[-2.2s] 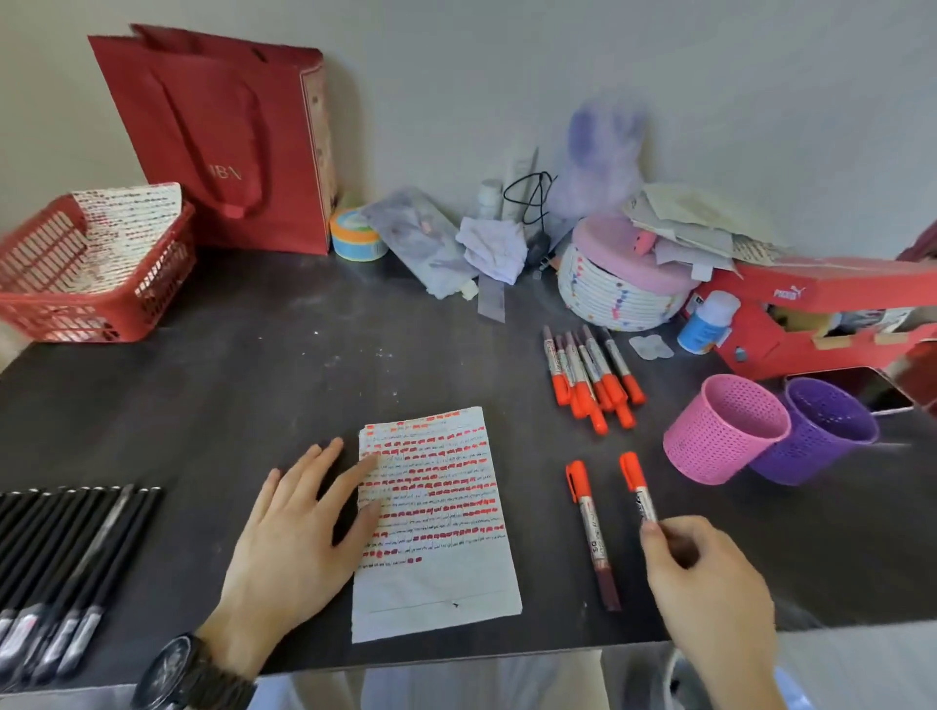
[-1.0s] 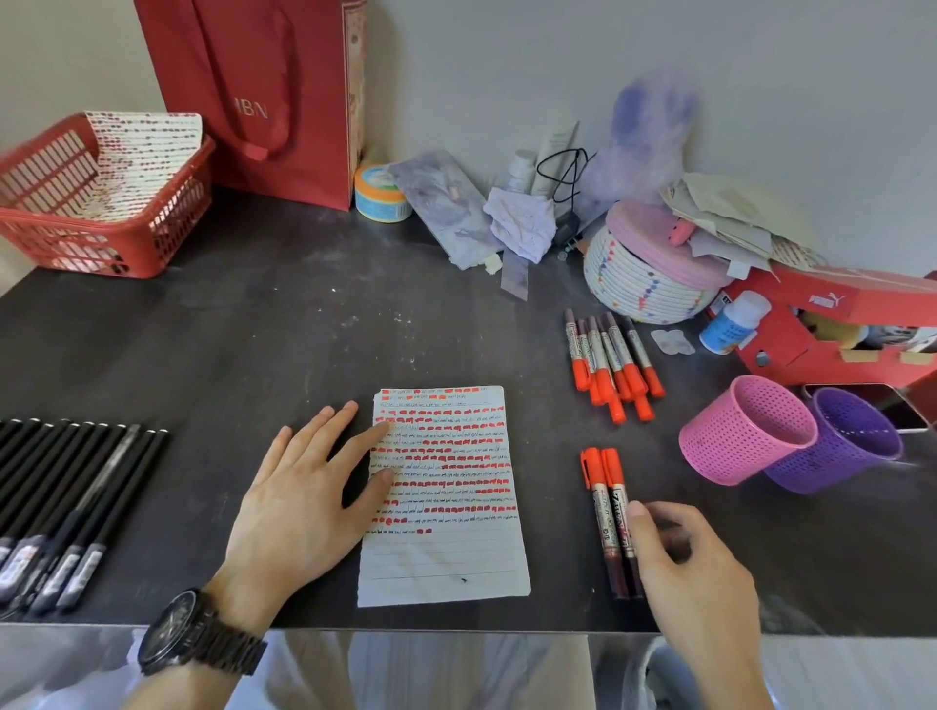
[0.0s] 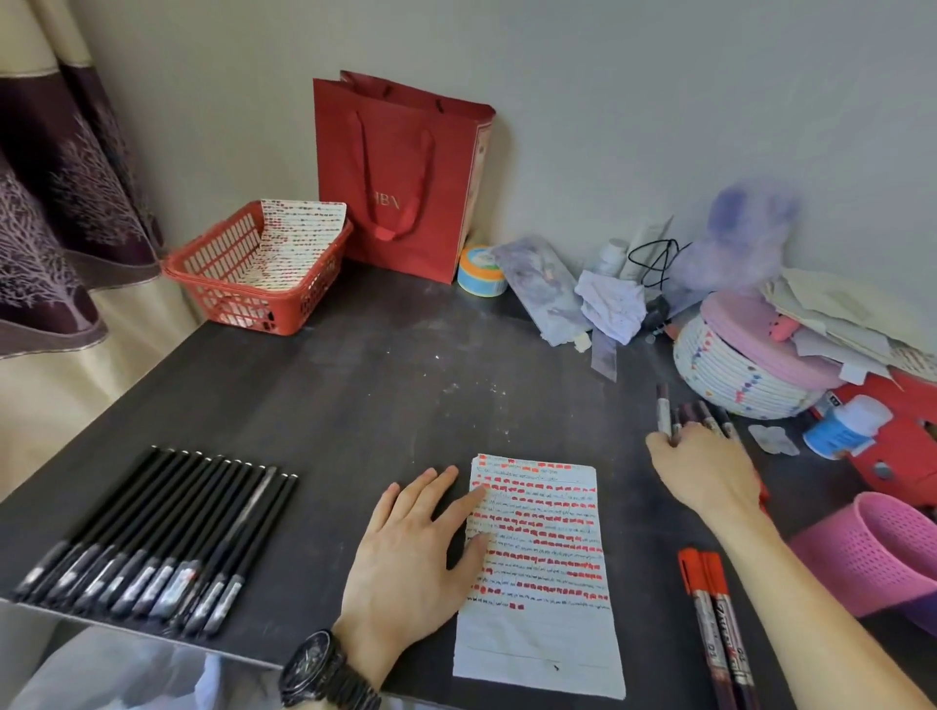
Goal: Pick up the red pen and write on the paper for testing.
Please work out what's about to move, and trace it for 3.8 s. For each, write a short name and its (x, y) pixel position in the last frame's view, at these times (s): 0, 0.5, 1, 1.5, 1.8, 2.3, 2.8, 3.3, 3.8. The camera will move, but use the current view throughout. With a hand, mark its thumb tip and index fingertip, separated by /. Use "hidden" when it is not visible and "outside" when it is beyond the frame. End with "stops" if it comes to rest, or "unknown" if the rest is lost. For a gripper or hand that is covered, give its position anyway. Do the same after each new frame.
red marker pen: (678, 433) (611, 610) (585, 674) outside (747, 642) (630, 597) (626, 586) (613, 590) (603, 591)
left hand: (487, 528)/(482, 472) (471, 529)/(479, 512) (510, 597)/(476, 677) (556, 670)/outside (421, 543)/(401, 649) (502, 544)/(483, 524) (495, 558)/(481, 511) (508, 565)/(479, 510) (517, 570)/(481, 509)
right hand: (662, 431)/(673, 456) (558, 617)/(556, 585) (630, 626)/(615, 666) (669, 629)/outside (801, 564)/(817, 653) (721, 548)/(593, 551) (597, 552)/(594, 566) (559, 559)/(573, 598) (550, 564)/(562, 601)

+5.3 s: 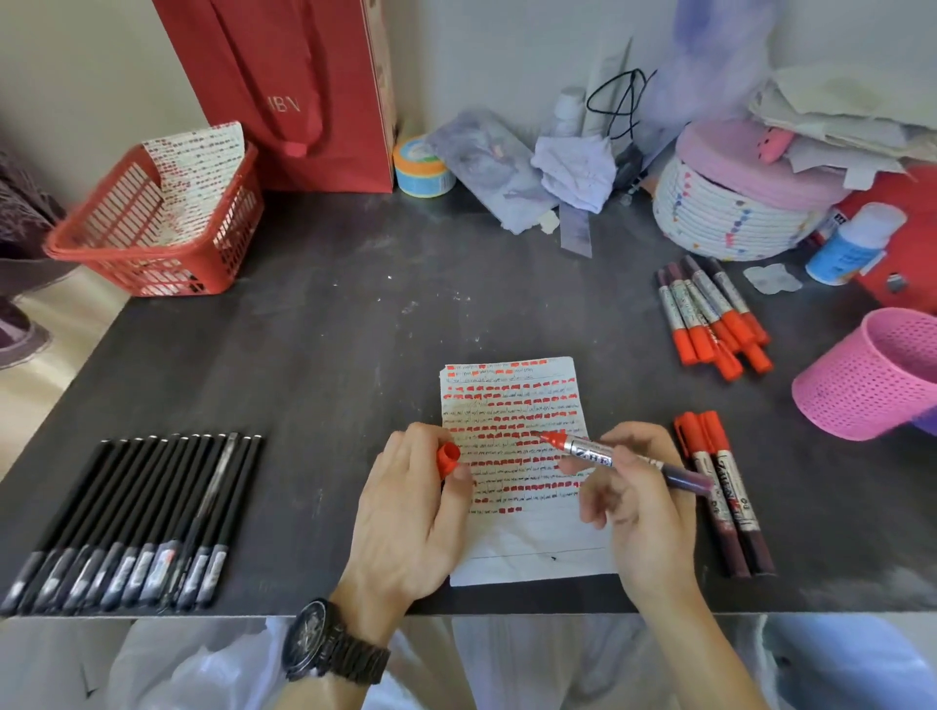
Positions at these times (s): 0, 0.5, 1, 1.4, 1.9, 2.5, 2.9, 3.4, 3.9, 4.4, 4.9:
red marker pen: (622, 461) (595, 453) (628, 471) (644, 490) (580, 534) (563, 593) (549, 604) (550, 622) (543, 608) (814, 473) (771, 488)
left hand: (458, 459)/(452, 466) (451, 436)/(455, 432) (493, 422)/(500, 415) (564, 441)/(568, 447) (481, 400)/(510, 386) (482, 382)/(462, 451) (485, 396)/(458, 477) (491, 424)/(452, 494) (507, 427)/(472, 498) (456, 456)/(448, 401) (456, 454)/(450, 399)
right hand: (617, 448)/(603, 445) (595, 446)/(574, 443) (607, 460)/(599, 449) (628, 477)/(613, 457) (587, 546)/(546, 521) (558, 590)/(520, 564) (546, 580)/(501, 590) (539, 622)/(515, 605) (533, 595)/(510, 621) (792, 481)/(789, 482) (750, 484)/(760, 487)

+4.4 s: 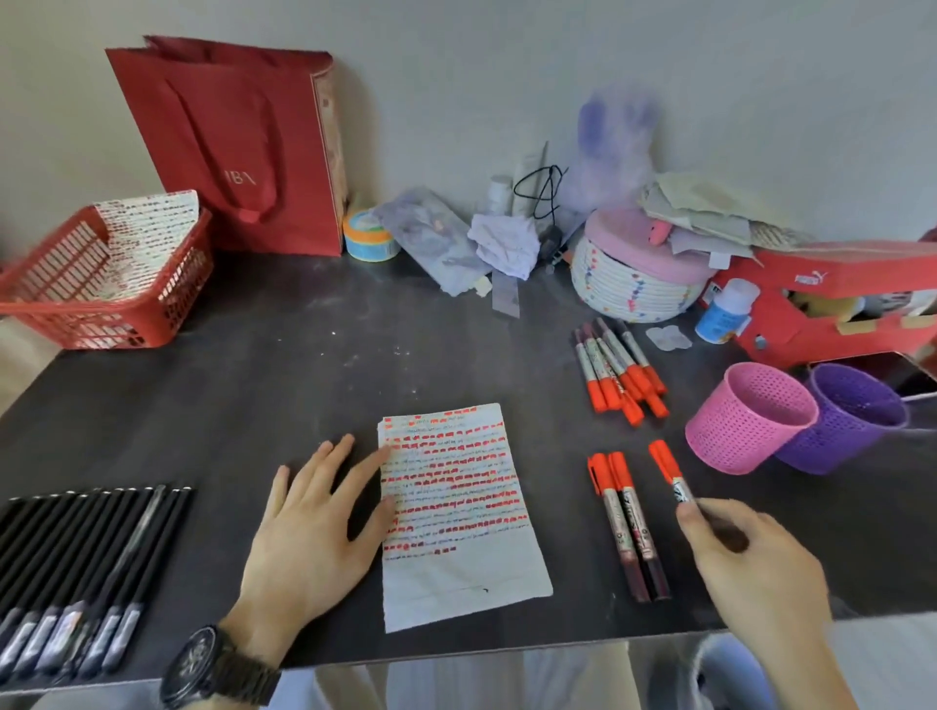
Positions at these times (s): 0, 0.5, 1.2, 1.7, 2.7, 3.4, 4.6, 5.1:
red marker pen: (684, 498) (655, 513) stops
red marker pen: (602, 367) (602, 367) (602, 367) (597, 360) (499, 539) (472, 620) (481, 576) (547, 541)
left hand: (385, 499)/(382, 447) (385, 497)/(384, 446) (389, 493)/(386, 443) (383, 489)/(383, 437) (438, 538)/(449, 574) (366, 527)/(363, 597) (370, 487)/(366, 573) (469, 510)/(458, 592)
right hand: (678, 509)/(677, 510) (647, 514)/(655, 516) (643, 482)/(650, 482) (591, 368)/(618, 361) (448, 572)/(453, 530) (539, 543)/(549, 614) (562, 503)/(566, 576) (586, 445)/(587, 518)

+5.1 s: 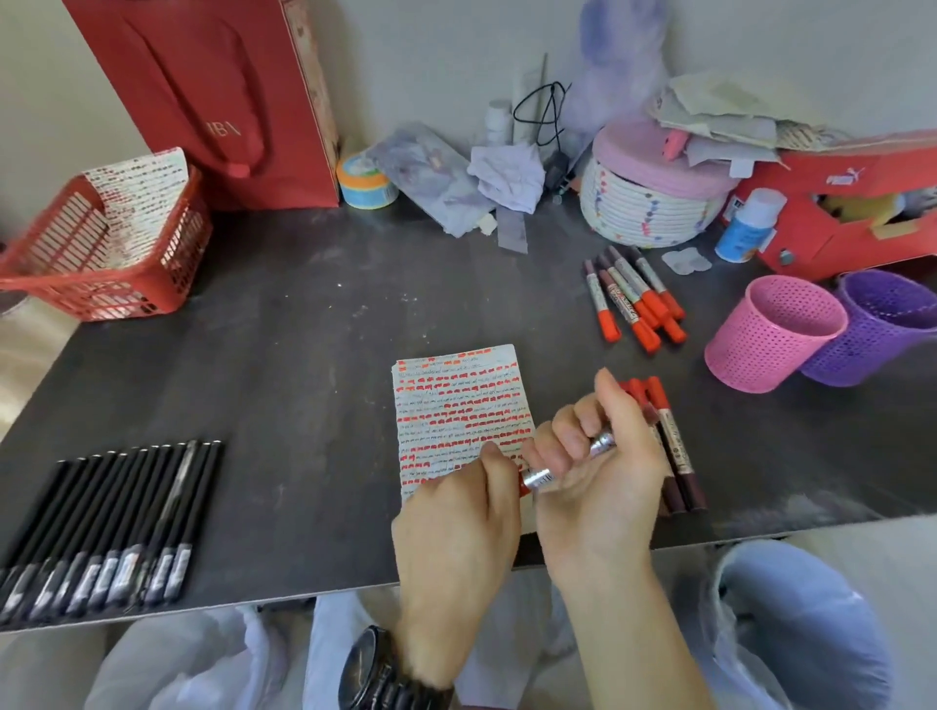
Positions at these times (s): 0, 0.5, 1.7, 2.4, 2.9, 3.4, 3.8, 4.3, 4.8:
red marker pen: (564, 463) (719, 419) (531, 442) (528, 444) (526, 445) (536, 437) (548, 429) (530, 428) (491, 453)
left hand: (485, 440)/(480, 516) (357, 458)/(377, 521) (484, 498)/(436, 464) (485, 497)/(434, 454) (485, 498)/(435, 459) (484, 499)/(437, 455) (450, 477)/(436, 443) (437, 468)/(436, 427) (450, 479)/(446, 452)
right hand: (599, 366)/(602, 437) (751, 343)/(774, 415) (500, 436)/(515, 464) (494, 437)/(506, 463) (495, 436)/(510, 462) (502, 425)/(518, 456) (550, 419)/(536, 427) (527, 425)/(521, 430) (490, 449)/(490, 449)

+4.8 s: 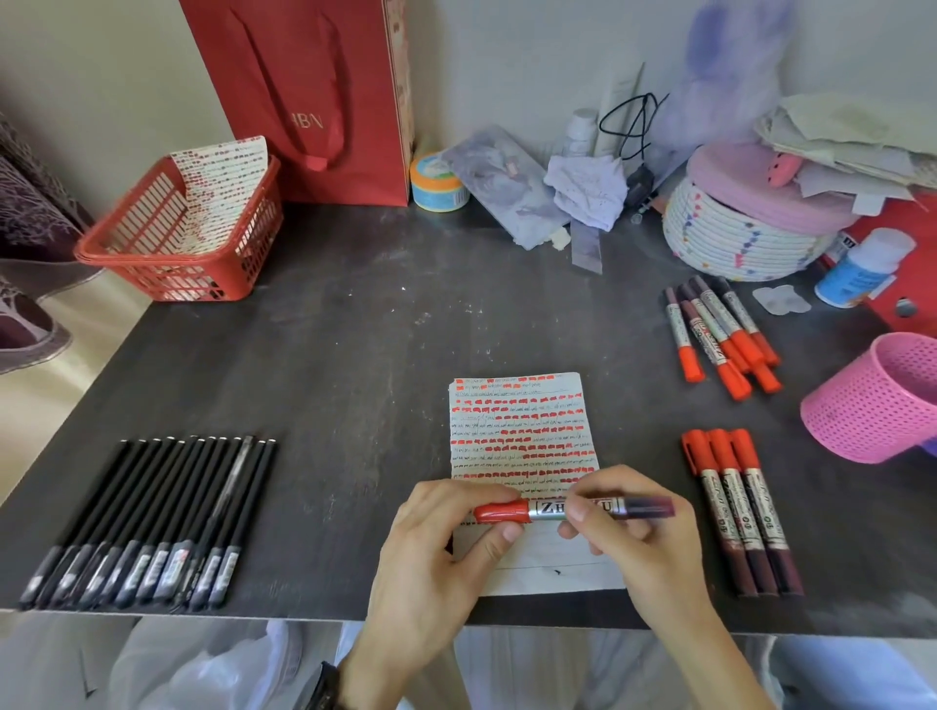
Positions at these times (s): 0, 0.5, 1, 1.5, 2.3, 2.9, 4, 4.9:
red marker pen: (574, 508) (554, 555) (556, 581) (570, 629) (623, 623) (824, 488) (796, 510) (782, 503)
left hand: (518, 524)/(513, 491) (504, 515)/(501, 475) (453, 433)/(489, 398) (483, 406)/(461, 472) (532, 434)/(547, 471) (468, 465)/(456, 413) (470, 471)/(456, 416) (465, 463)/(453, 403)
right hand: (568, 499)/(566, 498) (549, 569)/(548, 539) (533, 595)/(545, 570) (534, 654)/(544, 616) (603, 632)/(598, 605) (817, 512)/(824, 491) (799, 512)/(804, 505) (679, 346)/(701, 349)

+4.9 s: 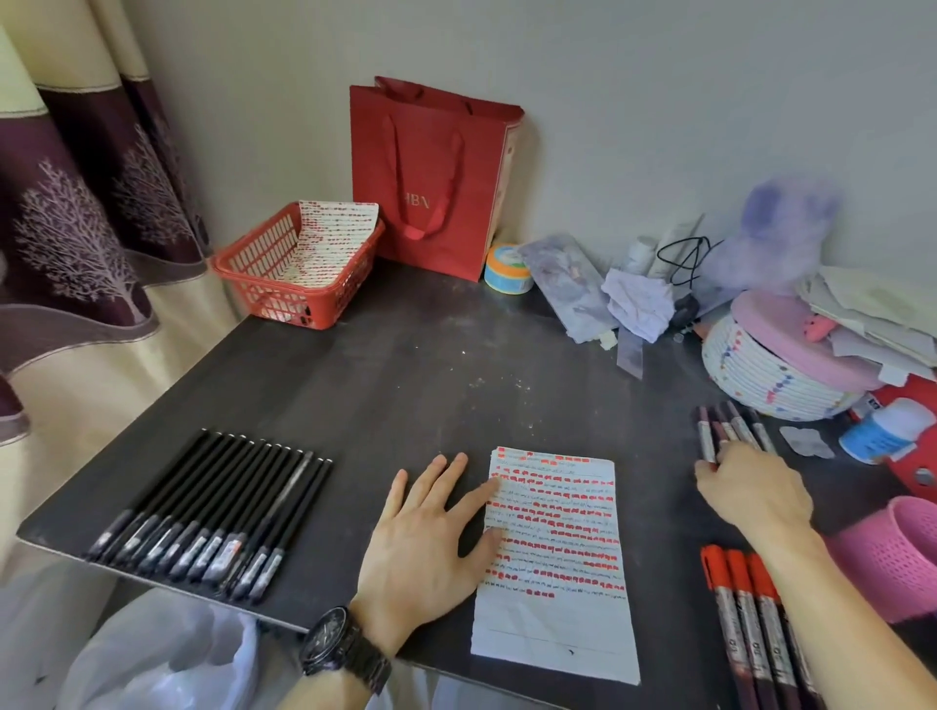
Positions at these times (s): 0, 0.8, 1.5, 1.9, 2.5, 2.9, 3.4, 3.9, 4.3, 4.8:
red marker pen: (707, 444) (658, 619) (656, 702) (793, 667) (666, 580) (644, 585) (634, 583) (635, 583) (639, 585) (662, 582)
left hand: (502, 523)/(497, 465) (505, 534)/(512, 516) (569, 624)/(526, 696) (487, 582)/(470, 691) (553, 613)/(521, 535) (562, 618)/(524, 536) (560, 618)/(518, 536) (560, 620)/(519, 540) (560, 620)/(521, 540) (549, 586)/(526, 533)
right hand: (706, 462)/(726, 470) (586, 643)/(593, 600) (686, 630)/outside (814, 580)/(820, 686) (639, 527)/(617, 561) (596, 562)/(610, 601) (598, 558)/(602, 588) (597, 559)/(600, 586) (597, 563)/(602, 592) (648, 546)/(624, 557)

